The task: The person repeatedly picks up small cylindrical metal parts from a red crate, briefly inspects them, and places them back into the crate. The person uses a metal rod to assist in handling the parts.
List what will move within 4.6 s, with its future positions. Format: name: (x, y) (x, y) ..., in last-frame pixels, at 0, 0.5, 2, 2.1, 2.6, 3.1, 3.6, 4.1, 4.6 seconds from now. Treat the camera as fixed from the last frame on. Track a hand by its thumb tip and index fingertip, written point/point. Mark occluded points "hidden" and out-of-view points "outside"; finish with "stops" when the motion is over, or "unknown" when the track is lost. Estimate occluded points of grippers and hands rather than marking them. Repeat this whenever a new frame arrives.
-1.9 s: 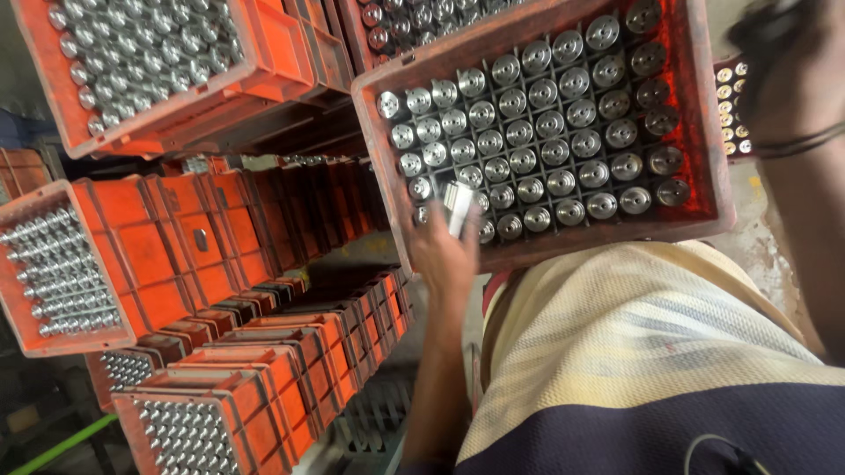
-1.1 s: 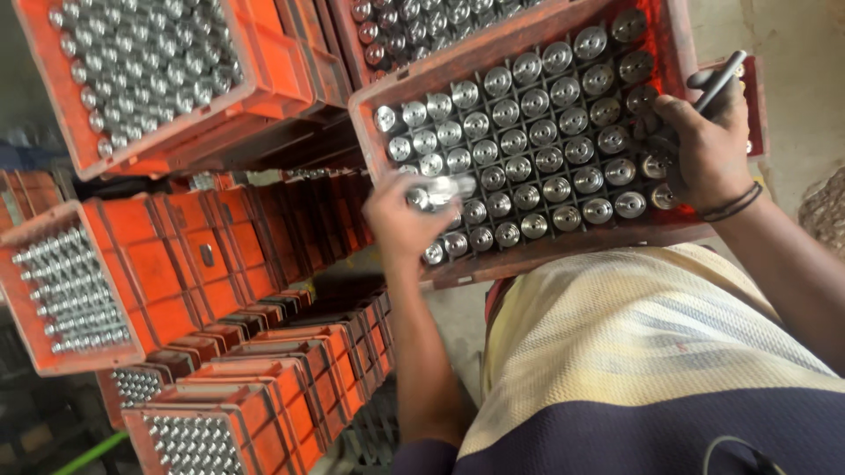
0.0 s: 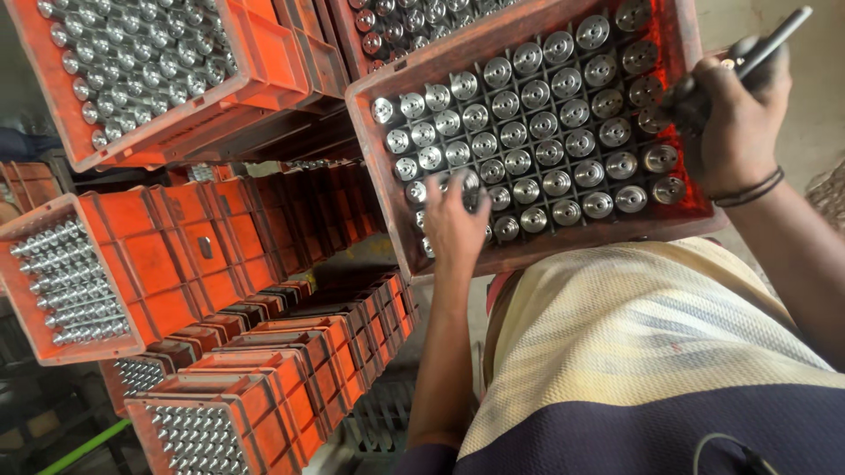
metal rod tool: (755, 55) (710, 90) (751, 80) (750, 78) (671, 101) (831, 25) (766, 72) (690, 88) (814, 52)
shiny metal cylinder: (518, 162) (518, 162) (507, 163) (504, 170) (605, 177) (506, 183) (510, 175) (515, 164) (515, 164)
shiny metal cylinder: (549, 153) (549, 153) (549, 153) (549, 153) (549, 153) (549, 153) (518, 152) (628, 167) (534, 166)
left hand: (484, 191)/(464, 172) (494, 189)/(473, 172) (527, 175)/(494, 162) (518, 176)/(487, 161) (626, 183)/(609, 168) (520, 193)/(500, 170) (541, 162)/(519, 140) (647, 172)/(633, 157) (544, 179)/(519, 149)
right hand: (708, 67)/(734, 64) (665, 99)/(694, 93) (705, 93)/(736, 83) (703, 92)/(733, 82) (632, 114)/(661, 101) (780, 36)/(812, 26) (714, 75)/(736, 70) (660, 94)/(686, 88) (762, 58)/(791, 53)

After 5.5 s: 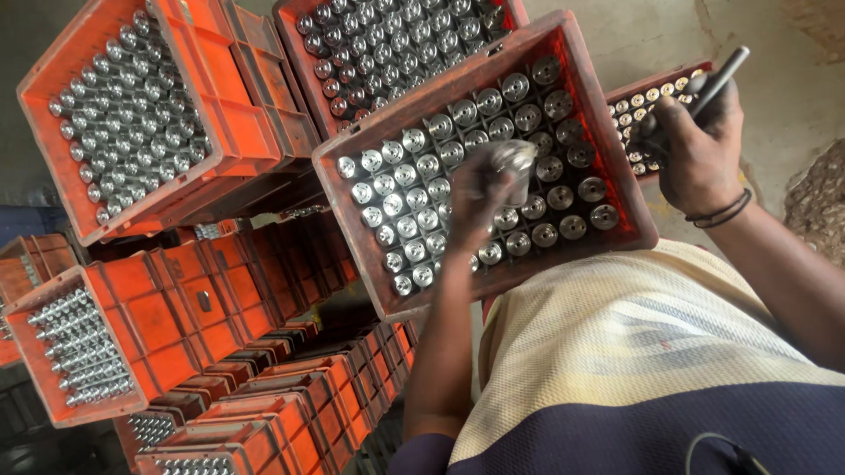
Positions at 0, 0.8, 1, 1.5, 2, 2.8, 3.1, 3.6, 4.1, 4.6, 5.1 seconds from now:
metal rod tool: (705, 94) (810, 56) (756, 91) (711, 96) outside (749, 85) (707, 107) outside (782, 88) (750, 102) (760, 99)
shiny metal cylinder: (512, 164) (516, 189) (517, 187) stops
shiny metal cylinder: (549, 168) (549, 168) (541, 170) (605, 195) (546, 201) (547, 180) (547, 172) stops
shiny metal cylinder: (580, 156) (580, 156) (580, 156) (580, 156) (580, 156) (593, 163) (623, 187) (555, 193) (563, 183) (570, 174) (577, 165)
shiny metal cylinder: (568, 132) (568, 132) (568, 132) (568, 132) (568, 132) (568, 132) (568, 132) (568, 132) (568, 137) (567, 136) (586, 133)
left hand: (517, 185)/(518, 159) (531, 199)/(510, 174) (558, 178)/(526, 161) (614, 199)/(602, 183) (570, 211)/(549, 186) (603, 164)/(609, 145) (646, 180)/(634, 171) (575, 203)/(556, 173) (579, 149)/(551, 133) (548, 155)/(555, 125) (550, 127)/(543, 109)
right hand: (664, 99)/(688, 94) (765, 58)/(792, 55) (714, 98)/(739, 92) (664, 106)/(690, 98) (816, 62)/(834, 66) (705, 91)/(730, 87) (665, 113)/(693, 102) outside (741, 97)/(765, 82) (709, 108)/(734, 92) (717, 101)/(747, 84)

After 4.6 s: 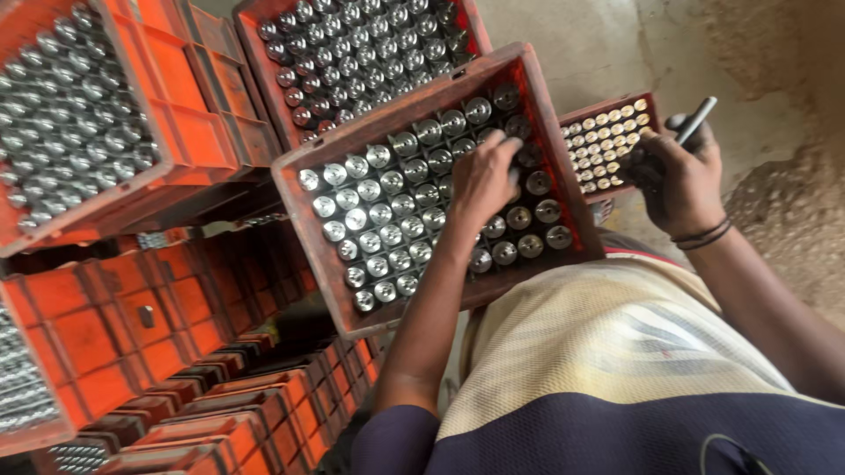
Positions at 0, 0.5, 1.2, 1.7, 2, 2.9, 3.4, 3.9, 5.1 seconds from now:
metal rod tool: (684, 133) (692, 132) (664, 139) (648, 134) (713, 96) (701, 124) (681, 116) (674, 122) (683, 116)
shiny metal cylinder: (526, 156) (543, 156) (539, 192) (582, 224) (582, 222) (526, 155) stops
shiny metal cylinder: (498, 165) (498, 165) (498, 165) (498, 165) (498, 165) (503, 163) (533, 186) (558, 210) (499, 164)
left hand: (508, 172)/(514, 144) (510, 148)/(503, 131) (545, 207)/(542, 174) (581, 200)/(581, 198) (590, 225)/(577, 207) (506, 173)/(497, 154) (559, 194)/(535, 157) (573, 222)/(562, 188) (481, 179)/(459, 170)
right hand: (650, 137)/(670, 123) (657, 131)/(681, 118) (632, 143)/(656, 123) (608, 143)/(631, 137) (675, 104)/(692, 104) (669, 127)/(689, 117) (647, 119)/(669, 110) (640, 127)/(661, 115) (651, 124)/(669, 113)

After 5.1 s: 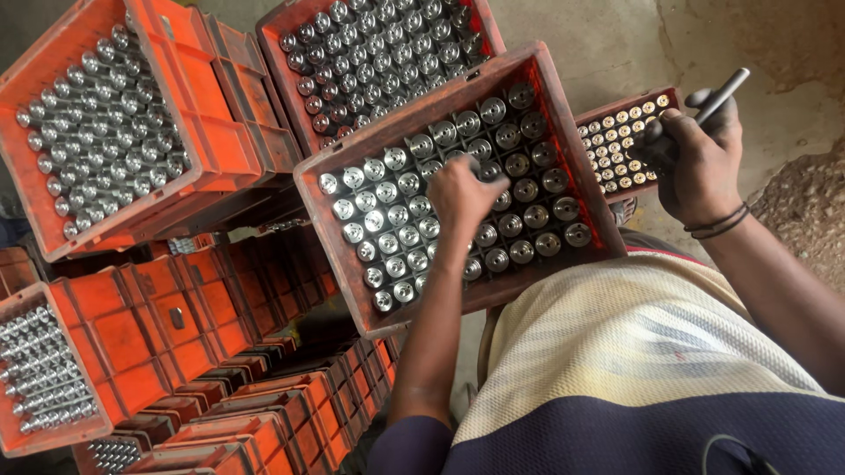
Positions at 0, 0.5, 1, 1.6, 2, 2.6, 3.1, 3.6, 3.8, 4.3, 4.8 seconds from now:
metal rod tool: (706, 110) (653, 118) (746, 57) (677, 117) (643, 118) (753, 58) (660, 130) (591, 147) (602, 127) (613, 138) (600, 137)
shiny metal cylinder: (487, 172) (569, 206) (516, 209) (490, 175) (490, 175) (490, 175) (490, 175) (490, 175) (490, 175) hidden hidden
shiny metal cylinder: (466, 186) (466, 186) (466, 186) (463, 184) (560, 205) (474, 201) (473, 193) (470, 183) stops
shiny metal cylinder: (442, 195) (442, 195) (442, 195) (442, 195) (442, 195) (438, 197) (435, 199) (537, 244) (519, 233) (452, 189) (452, 189)
shiny metal cylinder: (420, 205) (420, 205) (420, 205) (420, 205) (420, 205) (420, 205) (420, 205) (420, 205) (420, 205) (430, 200) (457, 221)
left hand: (498, 180)/(476, 172) (581, 211)/(568, 184) (536, 209)/(515, 192) (472, 192)/(451, 179) (570, 210)/(562, 185) (488, 210)/(467, 188) (452, 194)/(429, 181) (558, 228)/(548, 210) (546, 229)/(528, 205) (449, 209)/(425, 195) (468, 218)/(488, 200)
right hand: (672, 120)/(692, 108) (617, 128)/(636, 113) (695, 64)/(722, 53) (642, 122)/(660, 113) (609, 127)/(629, 118) (715, 57)/(736, 55) (629, 129)/(650, 123) (560, 151)/(579, 147) (572, 135)/(591, 124) (581, 146)/(600, 137) (567, 144)/(585, 136)

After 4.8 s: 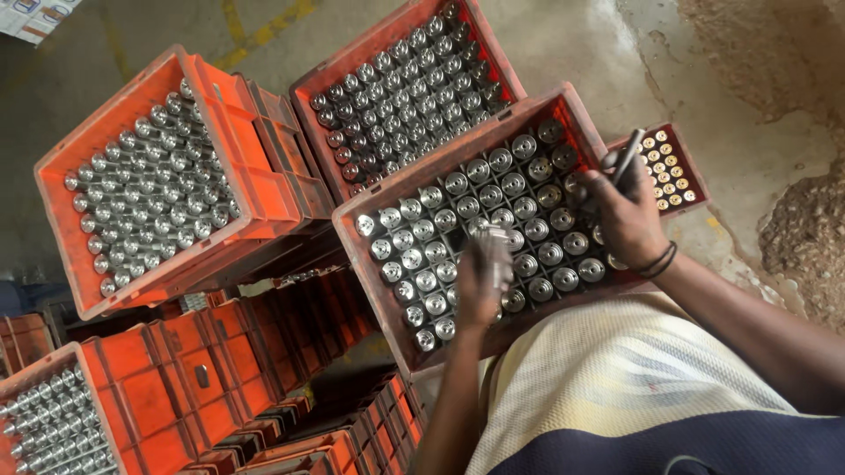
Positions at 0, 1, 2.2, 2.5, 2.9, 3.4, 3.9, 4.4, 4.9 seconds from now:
metal rod tool: (621, 166) (666, 143) (688, 100) (668, 136) (641, 153) (567, 178) (683, 107) (613, 151) (566, 169)
shiny metal cylinder: (494, 253) (461, 238) stops
shiny metal cylinder: hidden hidden hidden (416, 256) (398, 265) (544, 271) (416, 257) stops
shiny metal cylinder: (392, 270) (392, 270) (392, 270) (392, 270) (392, 270) (392, 270) (394, 269) (400, 272) (537, 256)
left hand: (502, 251)/(517, 234) (455, 262)/(425, 245) (460, 267)/(431, 248) (440, 273)/(404, 256) (415, 269)/(396, 256) (549, 242)/(557, 241) (427, 278)/(402, 259) (422, 276)/(405, 250) (561, 260)/(550, 246)
right hand: (589, 175)/(606, 167) (637, 147)/(653, 143) (704, 82)/(700, 100) (639, 139)/(657, 134) (609, 161)/(624, 155) (547, 191)/(561, 179) (658, 117)/(666, 123) (583, 162)/(601, 150) (544, 174)/(559, 162)

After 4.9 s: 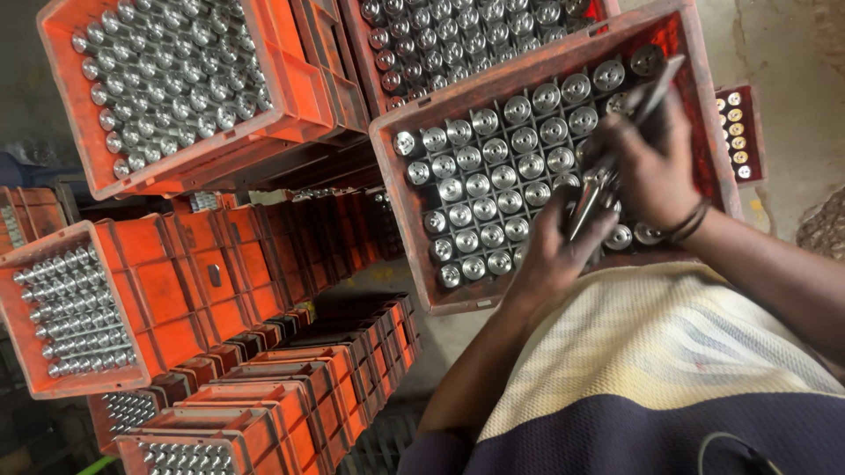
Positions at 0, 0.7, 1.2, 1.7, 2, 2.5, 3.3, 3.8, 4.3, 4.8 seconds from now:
metal rod tool: (640, 115) (712, 99) (711, 104) (669, 103) (663, 104) (649, 120) (780, 77) (693, 102) (639, 115) (795, 37)
shiny metal cylinder: (588, 208) hidden hidden (428, 195) (428, 195) (428, 195) (428, 195) (428, 195) (428, 195) hidden
shiny metal cylinder: (417, 172) (418, 175) (417, 169) (527, 201) (593, 188) (600, 189) (422, 173) (420, 172) (420, 172) hidden
shiny metal cylinder: (444, 165) (444, 165) (444, 165) (444, 165) (444, 165) (444, 165) (444, 165) (454, 175) (583, 196) (446, 175)
left hand: (609, 218)/(597, 200) (431, 183)/(406, 173) (434, 177)/(407, 164) (545, 212)/(532, 188) (618, 186)/(598, 181) (632, 194)/(622, 169) (437, 175)/(420, 158) (469, 184)/(474, 160) (602, 210)/(579, 182) (463, 184)/(436, 163)
right hand: (613, 118)/(634, 106) (674, 108)/(695, 105) (674, 114)/(696, 105) (631, 116)/(652, 102) (626, 112)/(648, 100) (622, 134)/(641, 112) (766, 65)/(776, 59) (649, 109)/(679, 91) (604, 117)/(626, 96) (795, 12)/(799, 10)

